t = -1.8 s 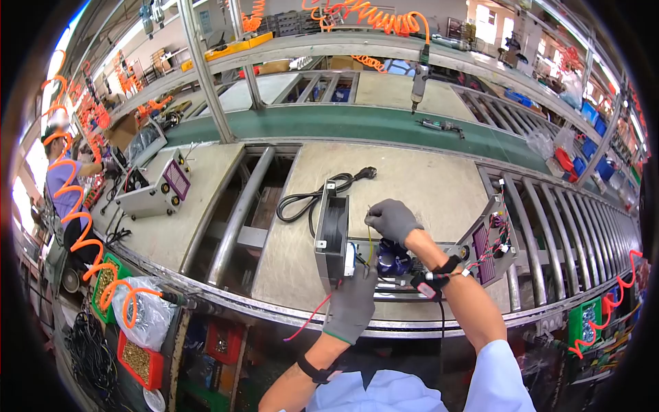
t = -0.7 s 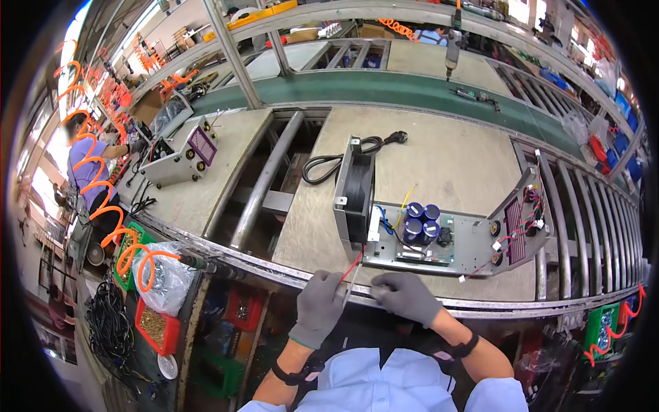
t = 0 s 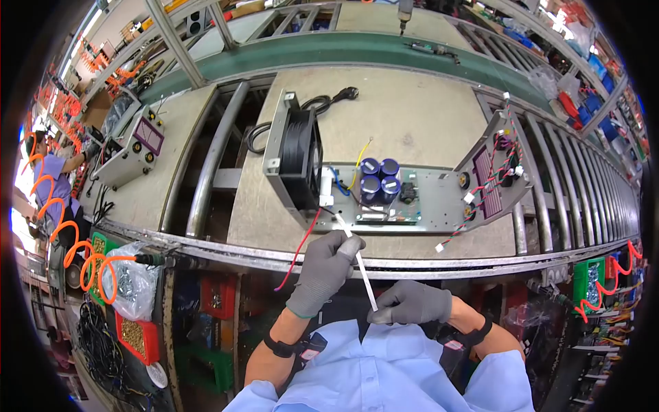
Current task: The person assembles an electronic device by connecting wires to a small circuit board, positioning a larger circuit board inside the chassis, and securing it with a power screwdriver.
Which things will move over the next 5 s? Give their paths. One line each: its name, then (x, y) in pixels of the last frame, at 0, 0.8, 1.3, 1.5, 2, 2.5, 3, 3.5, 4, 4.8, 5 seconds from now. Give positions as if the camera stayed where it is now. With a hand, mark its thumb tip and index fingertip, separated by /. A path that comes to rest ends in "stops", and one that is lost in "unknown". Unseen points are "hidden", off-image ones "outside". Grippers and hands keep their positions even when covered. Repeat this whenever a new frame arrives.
red wire: (299, 250) (299, 250) (299, 250) (299, 250) (299, 250) (331, 257) (374, 231) (374, 198) (375, 199) (358, 197) (358, 197)
white wire: (360, 263) (387, 172) (383, 177) (379, 177) (378, 178) stops
left hand: (357, 237)/(361, 251) (351, 209)/(349, 179) (350, 206)/(349, 178) (351, 205)/(349, 178) (353, 211)/(353, 187) (337, 265)/(333, 261) (379, 218)/(377, 226) (377, 229)/(377, 218) (377, 229)/(378, 218) (385, 242)/(387, 229) (384, 241)/(381, 230)
right hand: (373, 319)/(377, 322) (403, 205)/(401, 203) (397, 210)/(397, 205) (395, 212)/(394, 205) (403, 228)/(392, 208) (401, 265)/(399, 245) (399, 273)/(402, 272) (425, 190)/(425, 187) (424, 193)/(423, 189) (455, 295)/(458, 287) (494, 317)/(493, 316)

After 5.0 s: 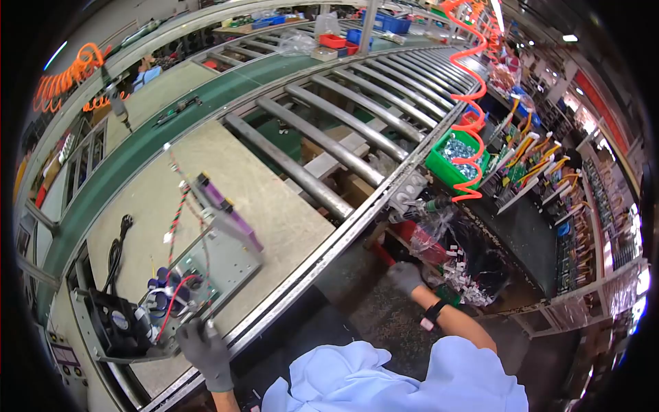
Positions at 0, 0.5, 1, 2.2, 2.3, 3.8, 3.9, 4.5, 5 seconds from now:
thick black cable: hidden hidden hidden (488, 225) (491, 217) (174, 281) (173, 281) (167, 278) (166, 287)
left hand: (207, 327)/(198, 322) (196, 333)/(184, 328) stops
right hand: (391, 270)/(391, 268) (468, 245)/(472, 238) (460, 262)/(466, 259) (494, 227)/(495, 218) (492, 213)/(493, 202) (173, 277)/(180, 277) (172, 277)/(179, 278) (166, 280)/(172, 284) (166, 280)/(173, 283)

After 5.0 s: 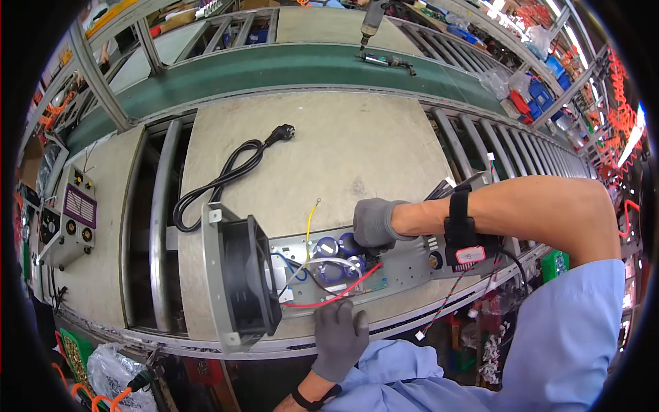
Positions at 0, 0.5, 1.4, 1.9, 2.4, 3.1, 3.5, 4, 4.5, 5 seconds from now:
large green circuit board: hidden hidden hidden hidden (586, 327) (559, 359) (530, 387) outside outside (485, 392)
thick black cable: (373, 253) (372, 249) (372, 200) stops
left hand: (361, 315)/(350, 303) (359, 320)/(351, 309) (353, 315)/(349, 307) (339, 331)/(339, 313) (364, 362)/(370, 358) (532, 372)/(522, 349) outside/(497, 376) unknown
right hand: (359, 239)/(373, 249) (369, 240)/(376, 227) outside (592, 326)/(599, 322) (595, 314)/(586, 315) (572, 405)/(557, 410) outside outside/(514, 406) (517, 409)/(507, 390) (517, 405)/(509, 386)

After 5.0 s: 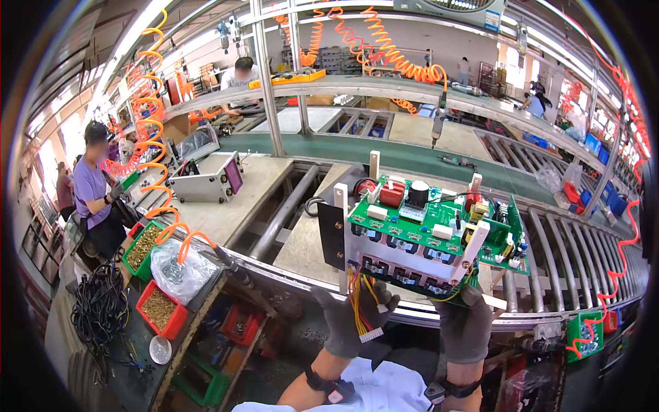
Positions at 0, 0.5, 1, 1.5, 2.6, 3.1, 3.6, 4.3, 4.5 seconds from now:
large green circuit board: (427, 235) (423, 248) (395, 225) (368, 188) (420, 194) (434, 197) (440, 209) (433, 219) (442, 218)
left hand: (308, 287)/(370, 279) (339, 255)/(383, 257) (319, 237)/(352, 222) (356, 234)/(308, 201) (374, 203)/(387, 204) (406, 205)/(403, 213) (421, 219)/(412, 222) (412, 227)/(398, 231) (421, 221)/(412, 229)
right hand: (469, 288)/(458, 268) (447, 302)/(451, 280) (439, 305)/(444, 250) (454, 224)/(450, 204) (500, 201)/(482, 199) (505, 201)/(489, 198) (510, 205)/(494, 200) stops

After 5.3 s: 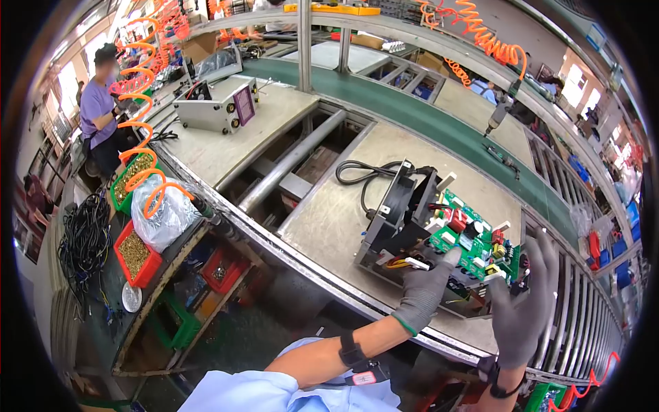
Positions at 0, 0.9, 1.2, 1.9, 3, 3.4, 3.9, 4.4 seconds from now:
large green circuit board: (468, 242) (461, 259) (470, 257) (474, 256) (468, 255) (464, 255) (458, 253) (457, 256)
left hand: (457, 252)/(443, 252) (383, 278)/(376, 277) (392, 277)/(391, 266) (396, 277)/(393, 273) (392, 282)/(391, 274) (406, 287)/(403, 247) (398, 272)/(395, 248) (383, 298)/(382, 287)
right hand: (502, 279)/(531, 235) (453, 266)/(459, 204) (467, 274)/(468, 210) (470, 270)/(474, 210) (460, 270)/(457, 214) (456, 271)/(456, 217) (454, 270)/(453, 214) (447, 270)/(458, 211)

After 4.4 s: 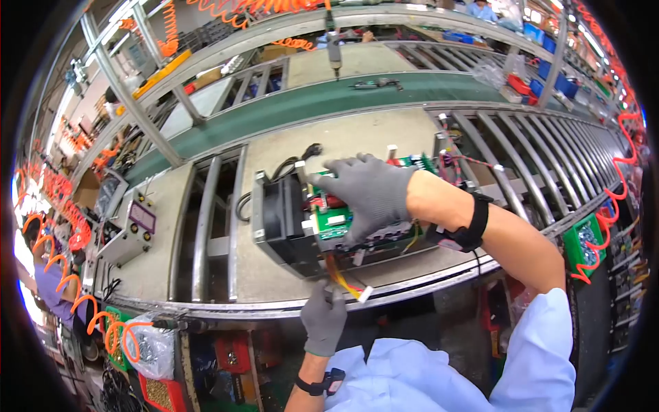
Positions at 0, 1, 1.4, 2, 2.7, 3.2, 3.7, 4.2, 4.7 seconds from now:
large green circuit board: (369, 208) (289, 217) stops
pneumatic screwdriver with orange coiled hose: (180, 323) (180, 323) (180, 323) (180, 323) (180, 323) (185, 324) (230, 364) (312, 327) (324, 316)
handful of silver bolts: hidden (588, 239) (587, 247) (624, 246) (393, 259) (396, 277) (382, 285) stops
left hand: (336, 291)/(328, 283) (277, 283)/(273, 272) (269, 291)/(254, 275) (270, 294)/(249, 290) (221, 340)/(221, 336) (189, 320)/(190, 318) (230, 361)/(239, 360) (320, 333)/(323, 322) (342, 338)/(321, 322)
right hand: (351, 236)/(319, 178) (591, 255)/(594, 254) (585, 255)/(583, 257) (623, 241)/(625, 238) (389, 268)/(388, 261) (394, 280)/(391, 270) (373, 290)/(373, 280) (382, 285)/(377, 276) (378, 283)/(375, 282)

